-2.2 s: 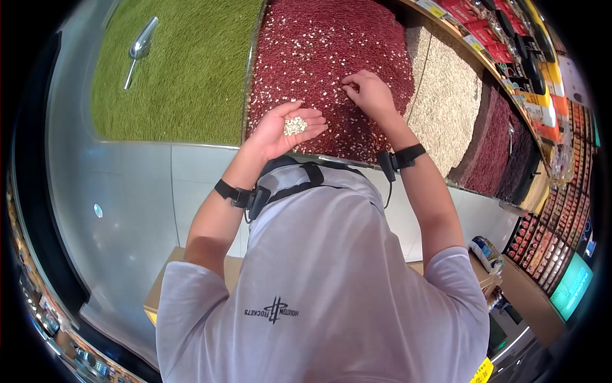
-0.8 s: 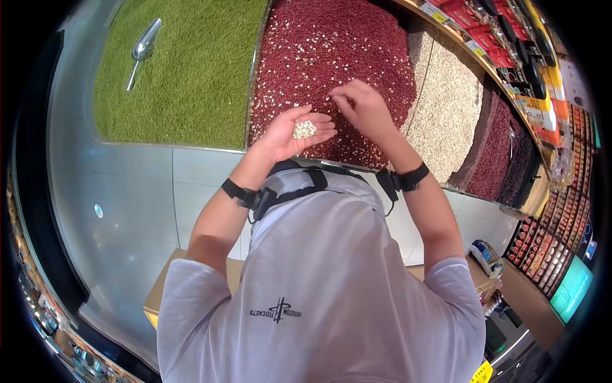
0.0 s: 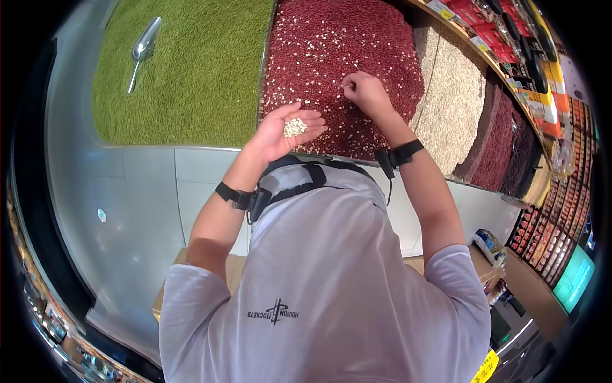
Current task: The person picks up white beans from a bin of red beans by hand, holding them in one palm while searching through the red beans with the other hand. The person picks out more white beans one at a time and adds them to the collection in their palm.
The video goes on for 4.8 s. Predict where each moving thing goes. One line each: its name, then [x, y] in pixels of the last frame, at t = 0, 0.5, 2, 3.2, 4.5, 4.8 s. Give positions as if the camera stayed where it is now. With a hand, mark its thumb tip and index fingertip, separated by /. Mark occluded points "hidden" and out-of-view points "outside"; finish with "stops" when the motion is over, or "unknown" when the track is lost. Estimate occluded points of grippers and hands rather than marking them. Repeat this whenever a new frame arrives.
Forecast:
handful of white beans: [295, 127] [314, 123] [307, 132] [307, 127] [332, 133] [332, 134]
left hand: [297, 100]/[317, 113] [318, 98]/[336, 111] [309, 106]/[329, 117] [309, 101]/[330, 113] [339, 108]/[353, 122] [338, 110]/[353, 125]
right hand: [347, 86]/[346, 82] [368, 84]/[365, 76] [354, 87]/[353, 82] [349, 86]/[350, 82] [369, 148]/[368, 144] [379, 139]/[377, 136]

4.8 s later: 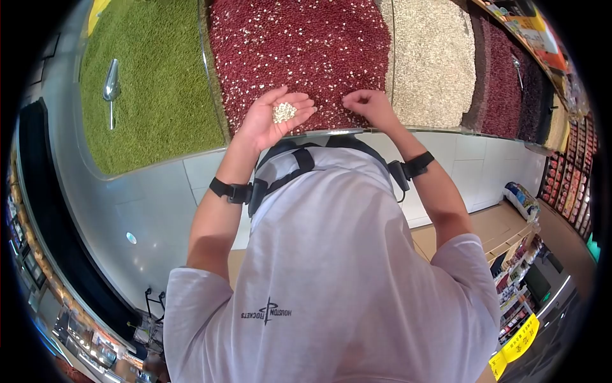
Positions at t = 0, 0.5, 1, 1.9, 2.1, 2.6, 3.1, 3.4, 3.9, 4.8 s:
handful of white beans: [284, 112] [292, 112] [302, 110] [296, 110] [293, 111] [286, 112] [286, 112] [286, 112] [297, 111] [301, 107]
left hand: [283, 86]/[305, 96] [292, 84]/[314, 96] [303, 80]/[325, 90] [297, 84]/[316, 93] [293, 84]/[312, 92] [285, 86]/[304, 93] unknown
right hand: [348, 102]/[346, 100] [361, 81]/[353, 76] [321, 104]/[313, 96] [353, 119]/[355, 110] [351, 118]/[353, 110] [348, 112]/[344, 107] [355, 82]/[340, 83] [354, 83]/[340, 83] [334, 94]/[326, 87] [334, 91]/[321, 83]

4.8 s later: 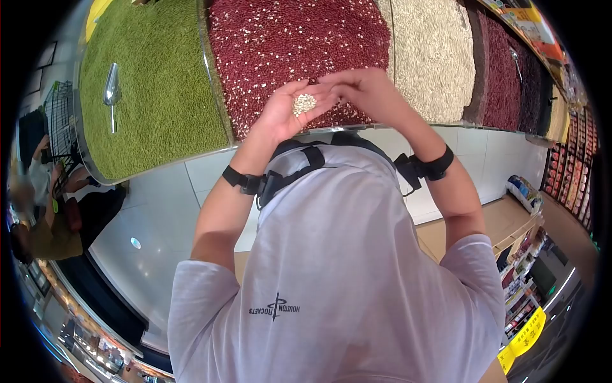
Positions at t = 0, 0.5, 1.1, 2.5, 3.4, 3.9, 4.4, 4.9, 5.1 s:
handful of white beans: [304, 103] [281, 107] [284, 108] [284, 105] [315, 102] [312, 100] [304, 97] [309, 100] [305, 103]
left hand: [304, 79]/[325, 86] [278, 83]/[299, 88] [282, 84]/[301, 88] [282, 80]/[304, 86] [319, 76]/[333, 83] [313, 73]/[332, 79] [302, 73]/[323, 81] stops
right hand: [337, 86]/[325, 79] [360, 103]/[355, 98] [357, 112]/[357, 110] [361, 75]/[344, 74] [335, 99]/[315, 87] [342, 80]/[320, 74] [364, 71]/[338, 64] [333, 99]/[304, 71] [327, 99]/[298, 77]

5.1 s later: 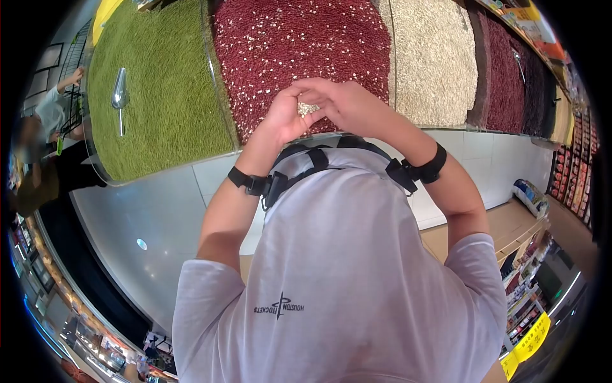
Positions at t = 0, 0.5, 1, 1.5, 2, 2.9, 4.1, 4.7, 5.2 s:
handful of white beans: [307, 109] [304, 109] [291, 106] [250, 115] [249, 113] [267, 115] [258, 82] [295, 68] [296, 78]
left hand: [305, 83]/[321, 83] [304, 79]/[321, 82] [300, 81]/[319, 85] [252, 90]/[254, 101] [243, 87]/[246, 97] [257, 89]/[264, 96] [252, 59]/[259, 64] [291, 46]/[307, 51] [294, 56]/[300, 62]
right hand: [326, 105]/[298, 83] [309, 116]/[309, 110] [302, 119]/[305, 111] [352, 110]/[352, 107] [380, 106]/[377, 104] [381, 98]/[376, 97] [331, 3]/outside [323, 52]/[321, 45] [367, 35]/[366, 32]

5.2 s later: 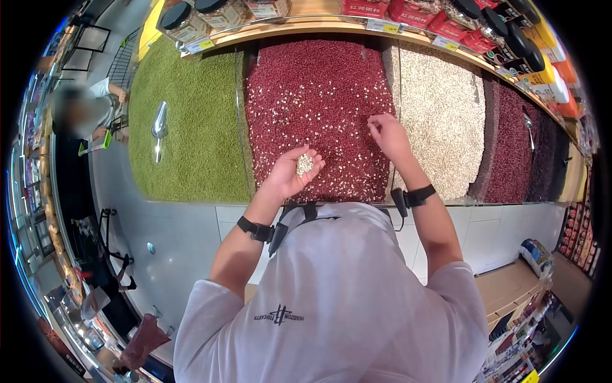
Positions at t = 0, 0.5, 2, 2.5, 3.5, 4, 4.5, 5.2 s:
right hand: [372, 124]/[372, 119] [371, 124]/[371, 118] [358, 111]/[359, 105] [361, 115]/[363, 112] [351, 114]/[353, 110] [352, 115]/[352, 114] [370, 127]/[371, 123] [364, 121]/[364, 118]

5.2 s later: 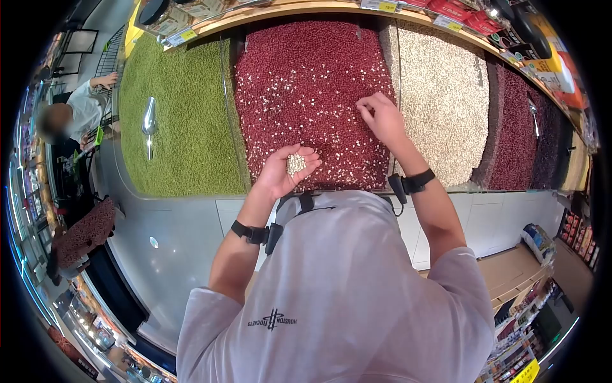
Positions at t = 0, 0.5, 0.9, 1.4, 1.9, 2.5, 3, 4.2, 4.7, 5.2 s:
handful of white beans: [296, 164] [312, 164] [306, 176] [309, 181] [322, 192] [279, 204] [243, 212] [279, 175] [263, 182] [235, 198]
left hand: [297, 142]/[307, 149] [314, 143]/[327, 151] [307, 156]/[316, 163] [310, 162]/[322, 168] [323, 169]/[336, 171] [272, 184]/[284, 185] [237, 193]/[246, 194] [284, 152]/[295, 157] [262, 161]/[273, 167] [229, 179]/[237, 183]
right hand: [362, 106]/[362, 103] [369, 132]/[367, 127] [361, 144]/[363, 140] [361, 149]/[362, 146] [335, 197]/[335, 193] [359, 158]/[359, 154] [309, 122]/[312, 118] [286, 174]/[282, 168] [294, 118]/[295, 111] [284, 88]/[285, 83]

